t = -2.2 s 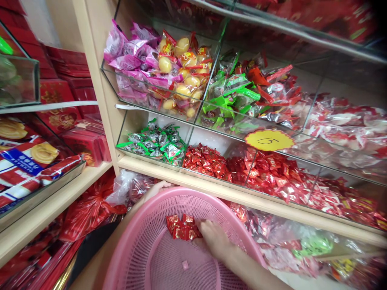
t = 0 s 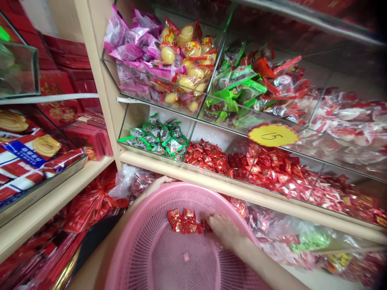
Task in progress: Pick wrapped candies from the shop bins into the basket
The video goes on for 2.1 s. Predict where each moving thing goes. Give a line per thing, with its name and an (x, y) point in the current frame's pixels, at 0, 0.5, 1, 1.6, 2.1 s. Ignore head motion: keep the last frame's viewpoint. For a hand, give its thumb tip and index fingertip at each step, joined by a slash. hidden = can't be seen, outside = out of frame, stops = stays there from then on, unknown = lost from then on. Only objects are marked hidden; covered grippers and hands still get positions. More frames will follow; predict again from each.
bunch of red wrapped candies: (187, 222) (186, 222) (184, 222) (182, 223) (179, 222)
right hand: (211, 230)/(205, 220) (208, 222)/(202, 213) (190, 218)/(186, 212) (182, 218)/(180, 212) (181, 232)/(181, 224)

